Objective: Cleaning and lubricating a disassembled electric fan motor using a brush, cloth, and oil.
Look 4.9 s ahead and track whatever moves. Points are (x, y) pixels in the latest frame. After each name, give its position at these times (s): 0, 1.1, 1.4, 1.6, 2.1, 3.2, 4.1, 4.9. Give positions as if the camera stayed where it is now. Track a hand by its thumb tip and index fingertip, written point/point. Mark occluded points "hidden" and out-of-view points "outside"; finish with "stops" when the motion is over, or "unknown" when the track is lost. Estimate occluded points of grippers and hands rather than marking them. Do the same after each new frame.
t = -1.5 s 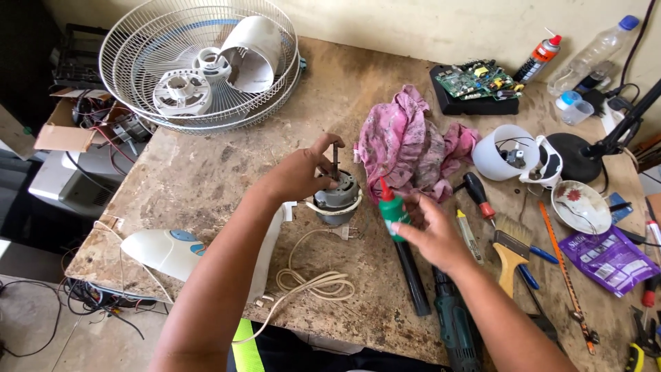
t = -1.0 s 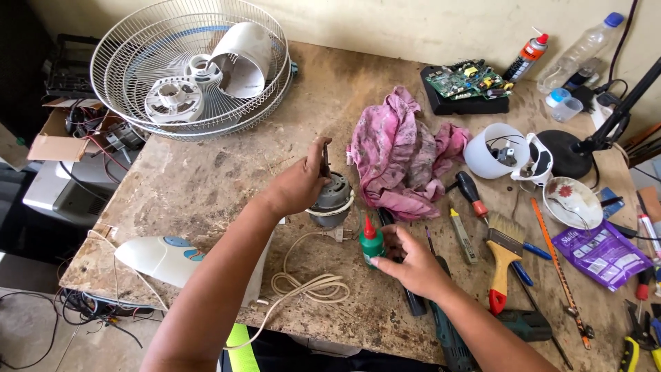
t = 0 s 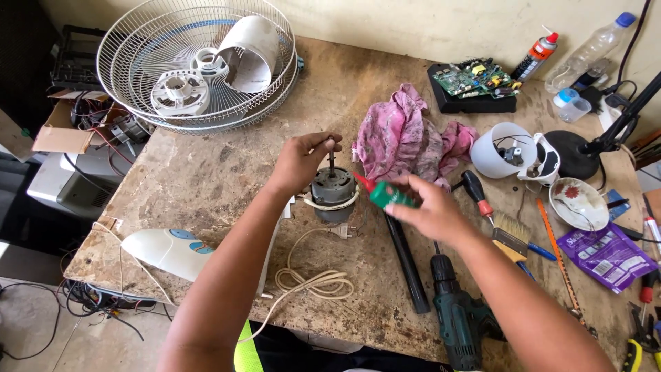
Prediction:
green oil bottle with red nozzle: (388, 196) (363, 264) stops
grey metal fan motor: (334, 194) (334, 196) (335, 197) (335, 199) (336, 200) (334, 212) stops
left hand: (335, 144)/(340, 138) (337, 150)/(341, 141) (339, 153)/(340, 140) (334, 153)/(339, 144) (329, 225)/(312, 158) (322, 233)/(317, 164) stops
right hand: (390, 219)/(394, 190) (363, 282)/(357, 252) (368, 205)/(369, 195) (332, 188)/(339, 179) (331, 180)/(337, 180) (345, 205)/(348, 202) (353, 202)/(349, 201) (356, 200)/(340, 174)

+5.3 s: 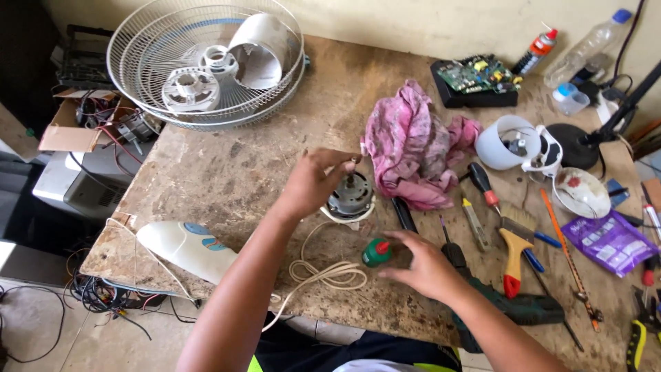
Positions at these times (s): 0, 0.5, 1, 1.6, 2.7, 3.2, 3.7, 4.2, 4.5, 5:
green oil bottle with red nozzle: (377, 252) (402, 203) (398, 193) (396, 192) (396, 194) (400, 192) (416, 204) (441, 231) (434, 236) (394, 226)
grey metal fan motor: (349, 196) (352, 194) (351, 196) (352, 197) (352, 198) (352, 196) (352, 196) (351, 191) (348, 189) (335, 168)
left hand: (356, 170)/(361, 155) (359, 159)/(359, 152) (361, 161)/(359, 154) (363, 162)/(363, 155) (364, 161)/(364, 155) (363, 161)/(363, 154) (359, 161)/(366, 157) (354, 150)/(351, 148) (348, 139)/(347, 138) (325, 126)/(311, 137)
right hand: (378, 278)/(382, 236) (398, 227)/(403, 194) (399, 210)/(397, 182) (400, 207)/(394, 178) (398, 211)/(395, 183) (400, 209)/(398, 181) (417, 223)/(416, 196) (434, 248)/(441, 219) (426, 253)/(433, 225) (391, 240)/(397, 212)

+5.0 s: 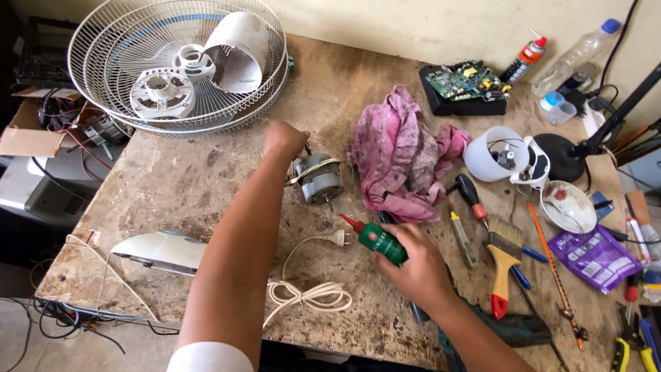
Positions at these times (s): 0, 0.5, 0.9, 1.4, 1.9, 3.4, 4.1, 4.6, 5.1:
green oil bottle with red nozzle: (380, 242) (362, 203) (360, 201) (361, 201) (365, 201) (336, 109) (342, 124) stops
white fan base with cord: (174, 251) (174, 251) (174, 251) (174, 251) (174, 251) (174, 251) (248, 241) (231, 264) (231, 264)
stained pink cloth: (403, 152) (403, 152) (403, 152) (403, 152) (403, 152) (403, 152) (416, 152) (494, 136) (543, 160)
left hand: (309, 132)/(295, 143) (314, 139)/(293, 144) (313, 138)/(294, 142) (310, 136)/(296, 142) (308, 136)/(297, 142) (294, 125)/(283, 129) (269, 227)/(261, 211) (205, 309)/(175, 301) (477, 218)/(430, 114)
right hand: (377, 257)/(383, 227) (362, 221)/(366, 198) (360, 218)/(363, 195) (361, 217)/(364, 193) (365, 219)/(366, 195) (331, 123)/(345, 112) (457, 143)/(455, 138) (644, 57)/(549, 59) outside

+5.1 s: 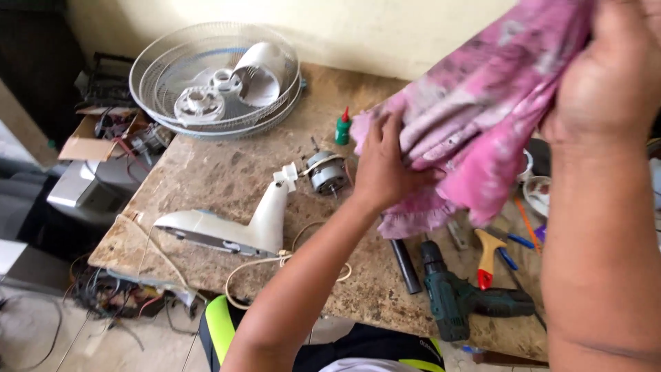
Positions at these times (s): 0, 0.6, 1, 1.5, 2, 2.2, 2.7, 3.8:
stained pink cloth: (475, 124) (440, 195) (404, 233) (429, 236) (420, 241) (400, 220) (390, 195) (397, 240)
left hand: (442, 181)/(400, 103) (371, 155)/(375, 152) (416, 134)/(407, 132) (428, 202)/(435, 211) (450, 257)/(443, 191) (395, 174)/(379, 184) (349, 206)/(339, 183) (324, 170)/(310, 152)
right hand: outside (534, 79)/(537, 79) (419, 233)/(424, 228) (503, 200)/(499, 196) (465, 217)/(434, 198) (469, 219)/(465, 170) (467, 177)/(435, 174) (418, 229)/(406, 210)

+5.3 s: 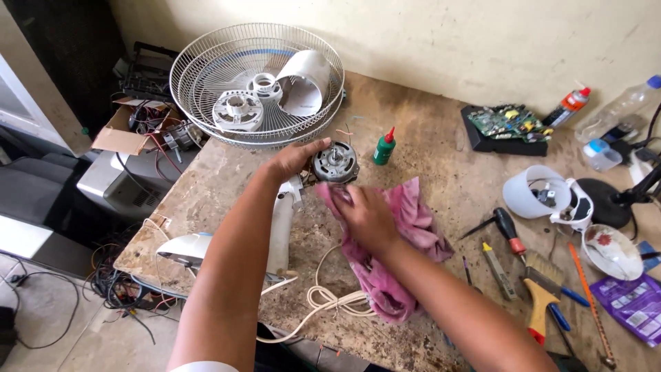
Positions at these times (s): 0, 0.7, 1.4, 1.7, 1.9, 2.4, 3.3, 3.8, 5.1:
stained pink cloth: (393, 248) (398, 229) (399, 228) (394, 242) (387, 241) stops
wooden paintbrush with red tip: (541, 291) (541, 291) (541, 291) (541, 291) (541, 291) (532, 314) (620, 260) (395, 192) (445, 195)
left hand: (336, 141)/(328, 156) (338, 135)/(327, 151) (333, 136)/(321, 155) (340, 139)/(327, 154) (334, 140)/(319, 159) (331, 134)/(317, 156) (330, 135)/(317, 159) (335, 138)/(320, 160) (352, 152)/(340, 157)
right hand: (337, 205)/(338, 195) (331, 206)/(317, 174) (329, 185)/(322, 176) (342, 204)/(343, 202) (361, 261)/(345, 226) (530, 282)/(527, 273) (640, 262)/(628, 255) (385, 198)/(394, 183) (437, 191)/(443, 187)

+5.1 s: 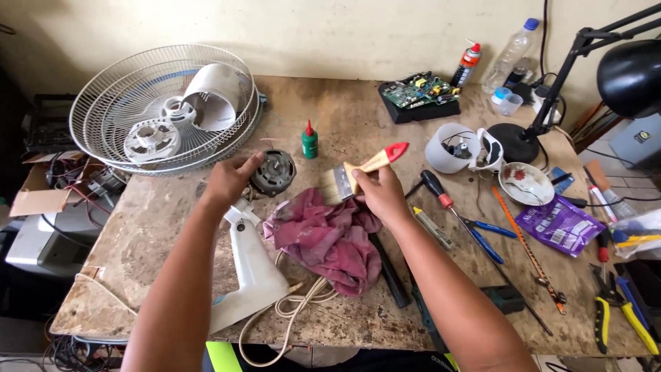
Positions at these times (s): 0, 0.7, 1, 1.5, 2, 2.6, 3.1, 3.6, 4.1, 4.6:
grey metal fan motor: (273, 172) (290, 196) (280, 196) stops
white fan base with cord: (256, 277) (256, 277) (249, 285) (169, 236) (180, 244) stops
stained pink cloth: (325, 239) (325, 239) (325, 239) (322, 224) (332, 220) (300, 160) (54, 135) (130, 204) (124, 209) (124, 209)
wooden paintbrush with red tip: (356, 174) (446, 227) (447, 220) (453, 231) stops
black tube with brush tip: (389, 272) (389, 272) (389, 272) (389, 272) (389, 272) (376, 221) (386, 199) (403, 236) (250, 365) outside
left hand: (266, 155)/(260, 162) (293, 197)/(268, 169) (282, 245)/(236, 214) (233, 214)/(227, 187) (344, 271)/(333, 217) (249, 162)/(251, 146) outside (159, 213)/(146, 184) outside/(216, 348) outside
right hand: (352, 171)/(362, 165) (439, 215)/(447, 207) (442, 229)/(453, 207) (346, 277)/(335, 253) (365, 235)/(359, 211) (366, 240)/(374, 213) (386, 209)/(391, 193) (417, 246)/(400, 229) outside/(256, 346) (369, 360)/(352, 342)

